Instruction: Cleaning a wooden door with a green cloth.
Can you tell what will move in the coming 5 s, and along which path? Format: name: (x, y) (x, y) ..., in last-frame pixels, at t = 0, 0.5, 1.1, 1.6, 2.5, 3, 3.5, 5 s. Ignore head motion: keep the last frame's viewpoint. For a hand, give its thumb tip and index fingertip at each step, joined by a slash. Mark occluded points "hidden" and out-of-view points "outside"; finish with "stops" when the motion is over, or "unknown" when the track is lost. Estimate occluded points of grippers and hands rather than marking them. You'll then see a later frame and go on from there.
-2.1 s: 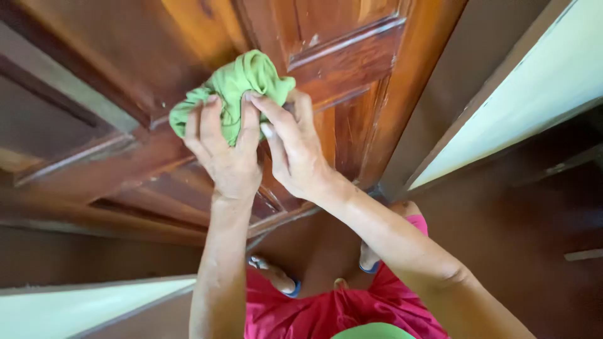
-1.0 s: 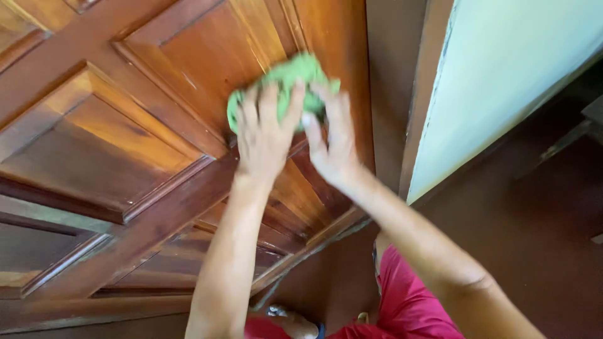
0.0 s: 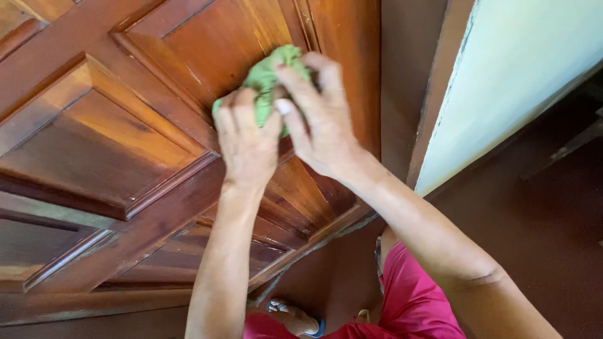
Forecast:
green cloth: (265, 85) (242, 88) (239, 67) outside (137, 148) (47, 165) (170, 198) outside
left hand: (274, 112)/(279, 97) (255, 119)/(264, 96) (255, 103)/(262, 74) (275, 25)/outside (170, 173)/(151, 147) (96, 189)/(60, 170) (197, 210)/(178, 195) outside
right hand: (283, 98)/(283, 64) (273, 117)/(266, 87) (280, 106)/(270, 72) (310, 11)/outside (195, 162)/(161, 145) (105, 174)/(59, 168) (210, 203)/(185, 200) outside

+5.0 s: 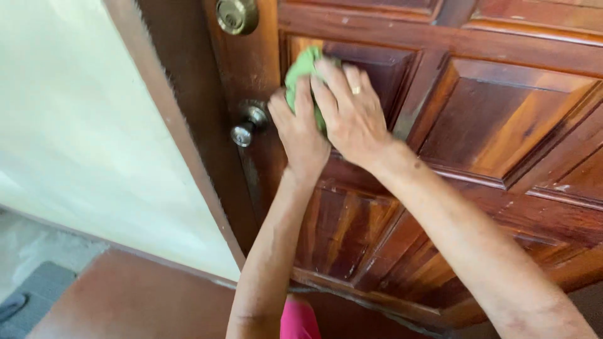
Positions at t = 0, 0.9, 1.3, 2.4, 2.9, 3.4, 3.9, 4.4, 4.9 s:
green cloth: (305, 81) (375, 69) (366, 110) outside outside outside outside outside outside
left hand: (322, 101)/(304, 73) (372, 101)/(379, 65) (353, 136)/(366, 103) outside (344, 5)/outside outside outside outside outside
right hand: (324, 98)/(318, 76) (391, 95)/(394, 80) (381, 127)/(381, 110) unknown

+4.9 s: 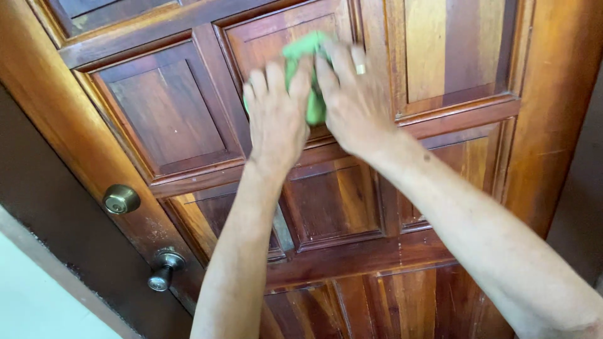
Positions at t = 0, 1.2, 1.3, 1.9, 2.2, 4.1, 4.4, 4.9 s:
green cloth: (301, 71) (292, 60) (293, 66) (273, 87) (267, 72) (335, 64) (332, 80) (342, 110)
left hand: (293, 101)/(307, 55) (277, 91)/(289, 37) (278, 99)/(287, 53) (266, 118)/(266, 76) (251, 87)/(253, 45) (312, 86)/(332, 37) (314, 108)/(334, 66) (327, 141)/(345, 101)
right hand: (331, 90)/(320, 54) (316, 72)/(305, 44) (313, 88)/(302, 57) (291, 97)/(278, 68) unknown

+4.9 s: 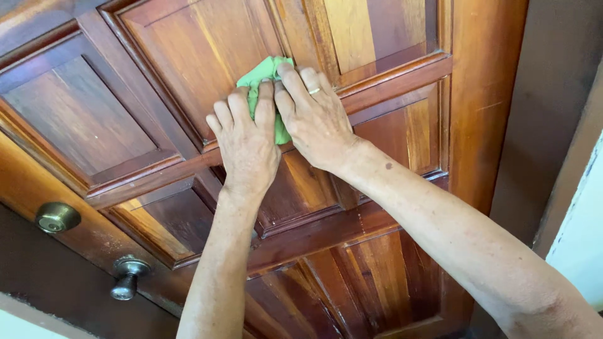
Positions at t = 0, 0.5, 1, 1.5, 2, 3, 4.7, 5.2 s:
green cloth: (268, 89) (271, 89) (274, 90) (325, 54) (343, 48) (344, 48) (361, 58) (359, 59)
left hand: (263, 126)/(265, 79) (264, 130)/(270, 81) (268, 132)/(272, 82) (311, 90)/(326, 48) (344, 67)/(356, 29) (326, 69)/(349, 23) (352, 66)/(371, 35) (351, 74)/(369, 41)
right hand: (287, 111)/(280, 78) (292, 114)/(283, 80) (293, 114)/(285, 80) (352, 84)/(347, 49) (374, 70)/(367, 37) (371, 59)/(367, 33) unknown

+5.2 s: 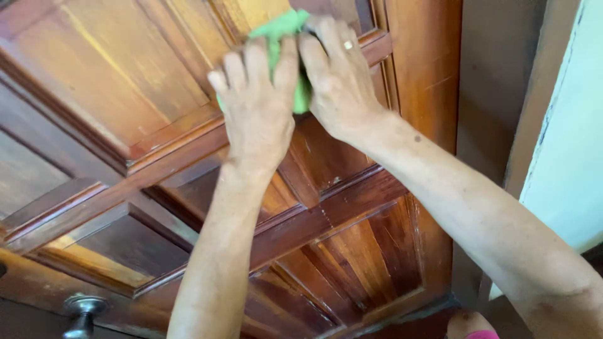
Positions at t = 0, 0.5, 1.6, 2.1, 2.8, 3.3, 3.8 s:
green cloth: (280, 57) (284, 53) (333, 217) outside outside (397, 318) (343, 185)
left hand: (275, 75)/(284, 35) (280, 67)/(289, 23) (326, 236)/(323, 196) unknown

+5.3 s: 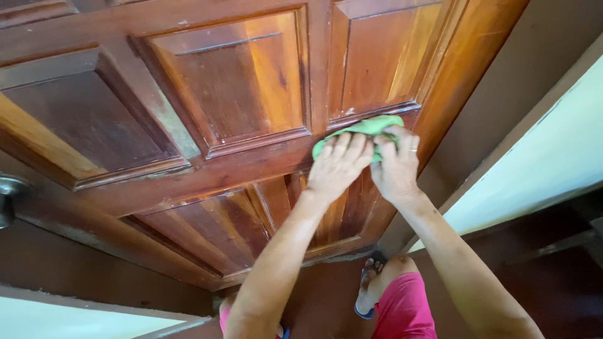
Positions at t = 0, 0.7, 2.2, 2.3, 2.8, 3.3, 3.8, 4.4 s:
green cloth: (363, 134) (229, 159) (63, 94) (50, 95) outside (52, 219) (128, 234) (173, 210)
left hand: (359, 155)/(366, 138) (235, 180)/(226, 166) (97, 134)/(51, 102) (81, 134)/(38, 102) (24, 169)/outside (84, 224)/(48, 231) (149, 239)/(129, 246) (188, 219)/(174, 213)
right hand: (373, 153)/(374, 139) (250, 175)/(227, 162) (108, 118)/(66, 102) (91, 119)/(48, 104) (33, 162)/outside (81, 241)/(44, 236) (145, 255)/(128, 250) (197, 227)/(179, 218)

